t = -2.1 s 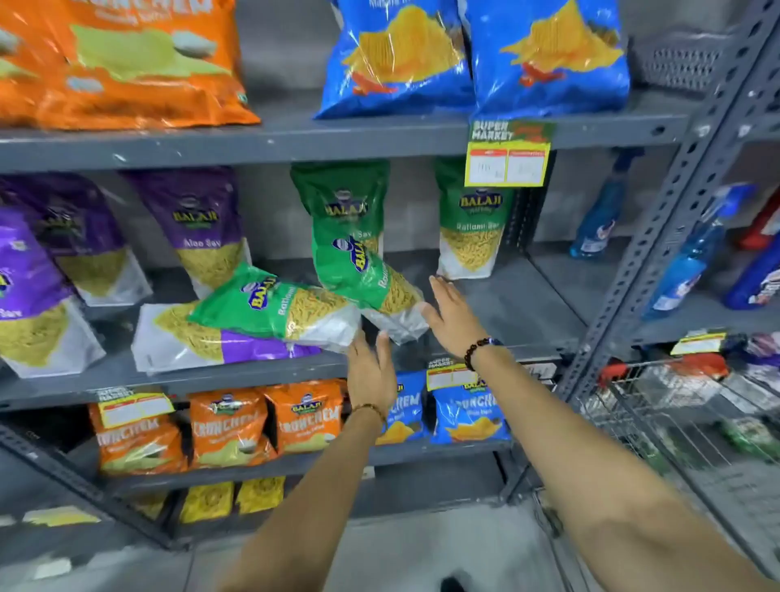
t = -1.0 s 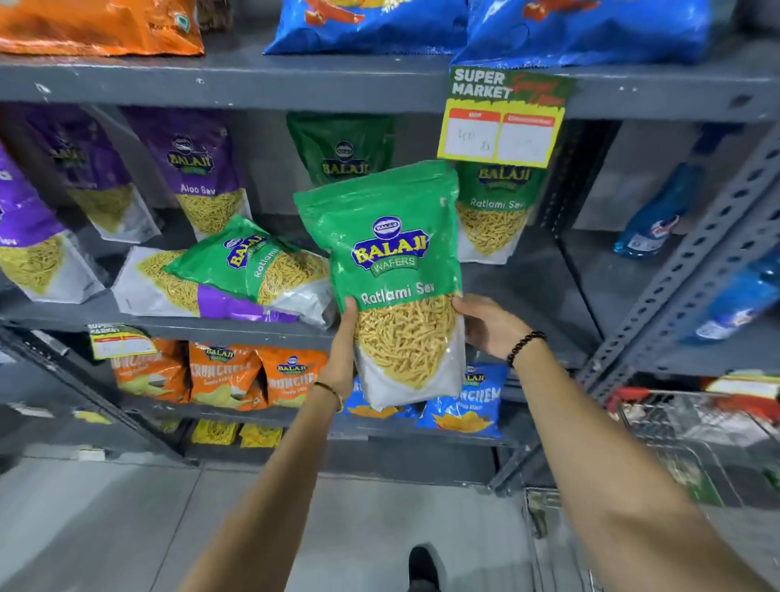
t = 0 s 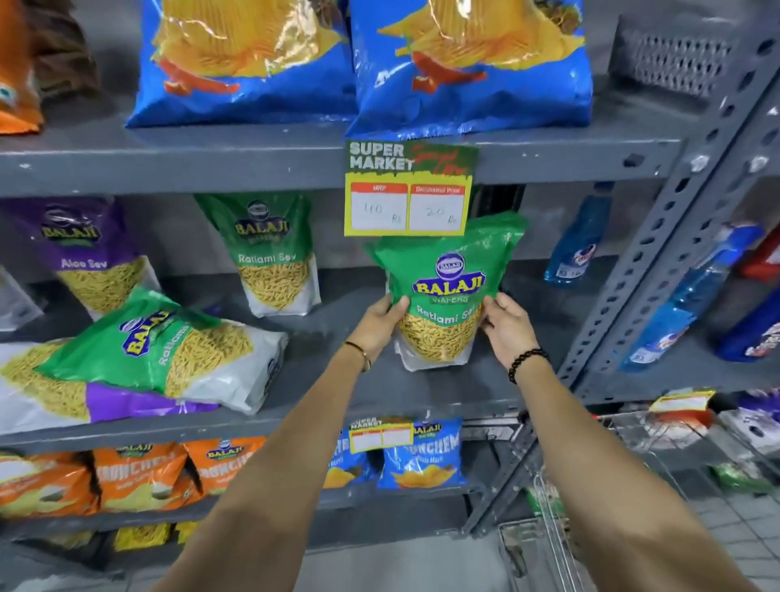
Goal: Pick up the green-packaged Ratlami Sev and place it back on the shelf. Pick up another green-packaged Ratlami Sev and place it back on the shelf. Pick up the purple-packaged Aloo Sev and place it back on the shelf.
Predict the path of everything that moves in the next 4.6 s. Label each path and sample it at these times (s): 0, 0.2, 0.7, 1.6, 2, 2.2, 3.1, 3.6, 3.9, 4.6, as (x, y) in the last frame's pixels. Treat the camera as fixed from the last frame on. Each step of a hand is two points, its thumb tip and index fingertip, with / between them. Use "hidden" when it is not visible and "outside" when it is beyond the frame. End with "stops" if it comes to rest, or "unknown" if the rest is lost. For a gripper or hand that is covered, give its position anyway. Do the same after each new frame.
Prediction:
green Ratlami Sev packet: (168, 352) (168, 352) (168, 352) (178, 351) (201, 343) (199, 357) (268, 290) (286, 292) stops
purple Aloo Sev packet: (73, 393) (73, 393) (73, 393) (73, 393) (73, 393) (73, 393) (73, 393) (110, 372) (79, 379) outside
left hand: (409, 302)/(409, 299) (416, 300)/(418, 294) (308, 361)/(317, 383) (157, 363)/(188, 373) (148, 353)/(199, 364) (150, 362)/(182, 372) (220, 297)/(239, 295) (84, 313)/(82, 317) (48, 347)/(46, 344) outside
right hand: (483, 302)/(474, 292) (487, 298)/(480, 284) (466, 347)/(463, 355) (223, 319)/(245, 325) (252, 350)/(261, 357) (251, 381)/(252, 370) (311, 309)/(301, 310) (332, 341)/(338, 330) (272, 414)/(273, 398) (38, 412)/(48, 421)

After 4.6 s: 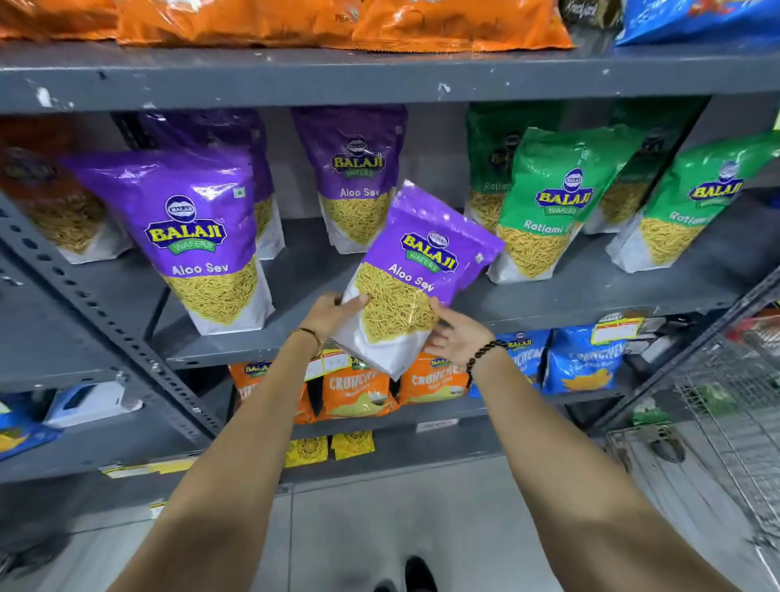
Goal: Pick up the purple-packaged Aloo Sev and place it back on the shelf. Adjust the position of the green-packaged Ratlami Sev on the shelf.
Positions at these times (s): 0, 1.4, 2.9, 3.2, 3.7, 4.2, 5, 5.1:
purple Aloo Sev packet: (412, 278) (373, 219) (373, 231) stops
left hand: (375, 295)/(357, 311) (350, 296)/(339, 281) (222, 339)/(184, 326) (219, 336)/(184, 312) (211, 333)/(190, 316) (234, 345)/(224, 335) (515, 273)/(479, 252) (519, 271)/(479, 249)
right hand: (423, 299)/(417, 309) (407, 286)/(404, 260) (299, 340)/(328, 317) (251, 335)/(288, 295) (247, 327)/(264, 297) (300, 342)/(311, 309) (539, 278)/(569, 254) (539, 277)/(551, 253)

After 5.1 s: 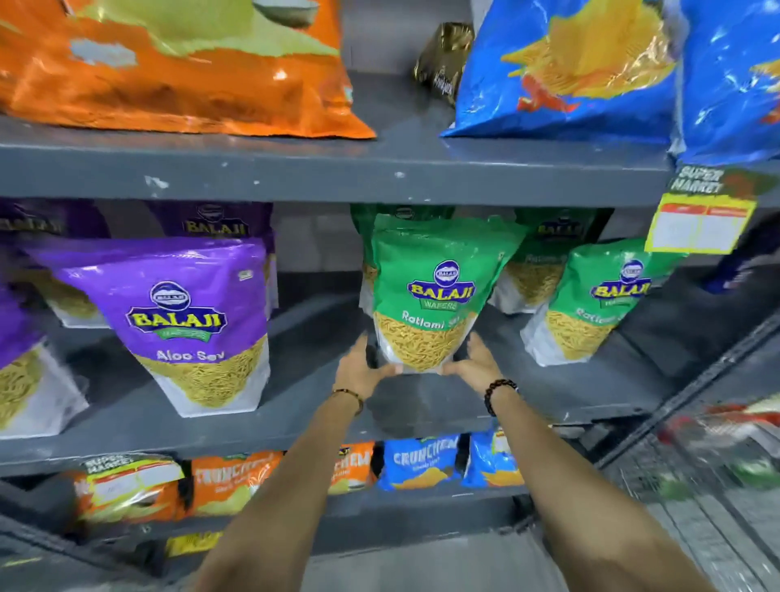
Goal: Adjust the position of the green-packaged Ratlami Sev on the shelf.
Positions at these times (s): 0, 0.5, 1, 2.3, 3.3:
green Ratlami Sev packet: (597, 302) (597, 302) (597, 302) (543, 292) (543, 305)
green Ratlami Sev packet: (435, 295) (433, 306) (433, 313) (414, 313) (414, 313)
left hand: (400, 366)/(365, 332) (399, 382)/(383, 373) (399, 393)/(368, 374) (560, 365)/(533, 353) (567, 379)/(540, 360)
right hand: (428, 372)/(455, 338) (439, 382)/(441, 354) (446, 389)/(456, 358) (592, 366)/(587, 335) (600, 379)/(595, 349)

